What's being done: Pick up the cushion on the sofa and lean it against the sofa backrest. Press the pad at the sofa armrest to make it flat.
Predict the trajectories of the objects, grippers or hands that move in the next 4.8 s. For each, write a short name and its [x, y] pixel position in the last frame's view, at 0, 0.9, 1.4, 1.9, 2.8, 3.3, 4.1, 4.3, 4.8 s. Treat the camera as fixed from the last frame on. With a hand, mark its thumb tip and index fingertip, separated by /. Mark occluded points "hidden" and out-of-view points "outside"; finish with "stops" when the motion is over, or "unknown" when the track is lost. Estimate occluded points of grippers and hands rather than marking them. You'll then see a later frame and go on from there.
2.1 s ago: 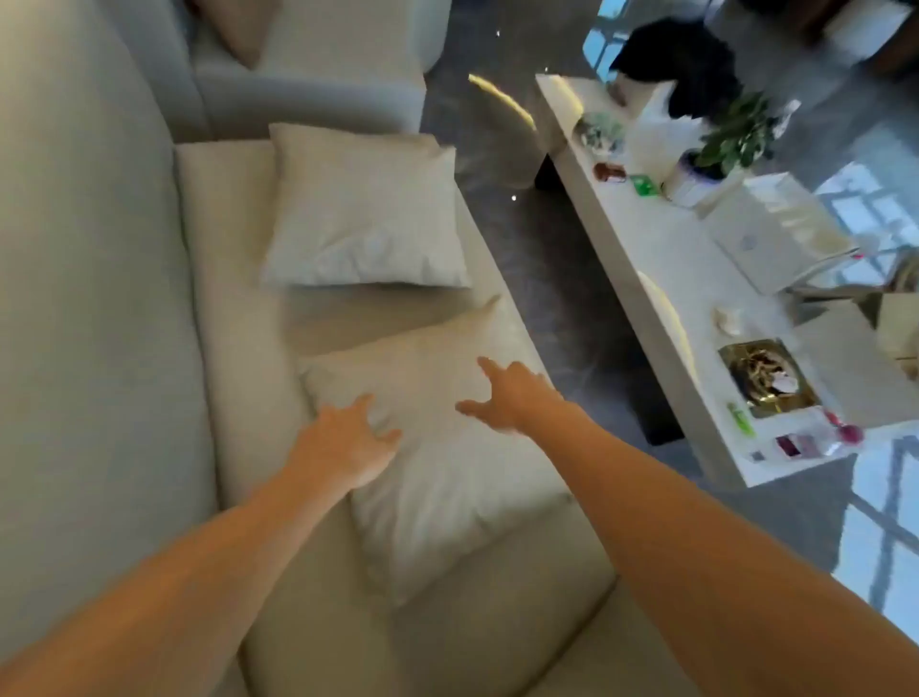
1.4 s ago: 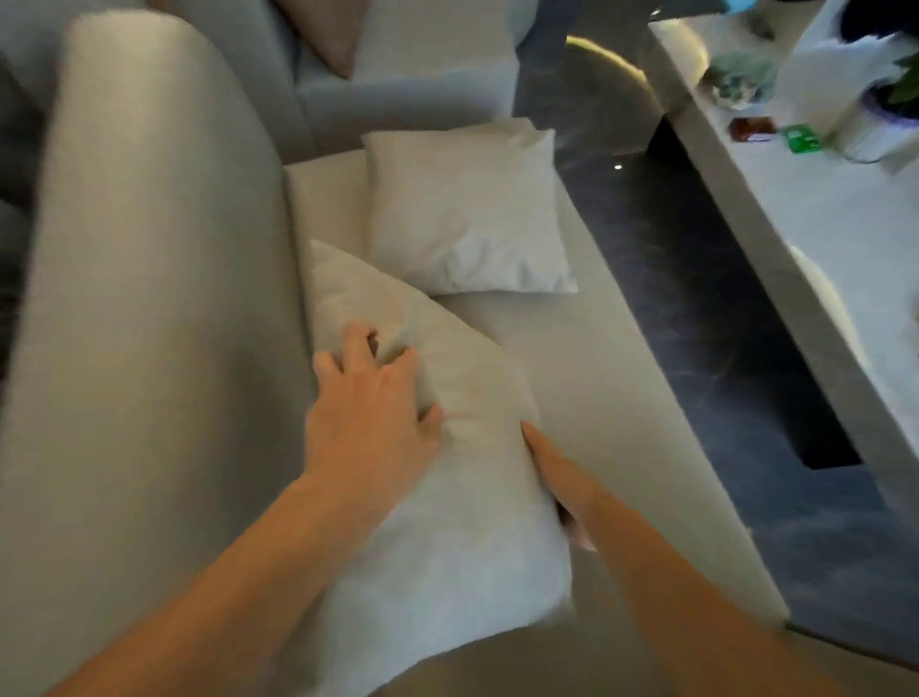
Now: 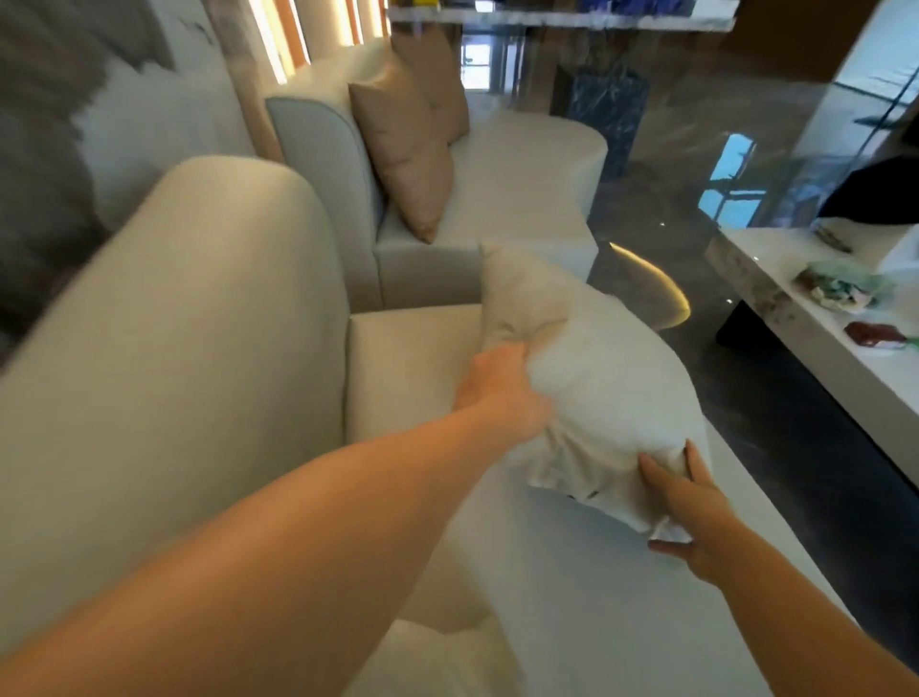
light beige cushion: [596, 388] [299, 314] stops
cream curved sofa: [445, 532] [445, 532] [445, 532] outside [584, 695] [537, 595] [519, 590] [511, 583] [514, 603]
left hand: [542, 398]/[532, 364] [165, 476]/[171, 474] unknown
right hand: [637, 455]/[677, 436] [411, 652]/[420, 551] unknown

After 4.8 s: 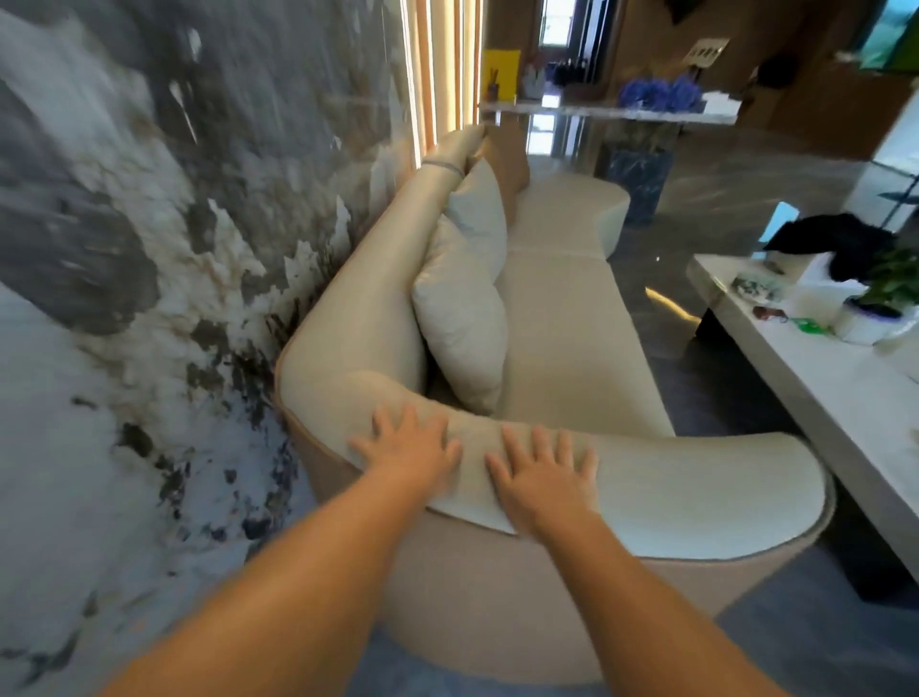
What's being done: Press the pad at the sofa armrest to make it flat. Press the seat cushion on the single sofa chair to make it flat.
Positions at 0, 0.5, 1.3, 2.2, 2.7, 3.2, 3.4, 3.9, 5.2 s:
left hand: [460, 443]/[442, 417] outside unknown

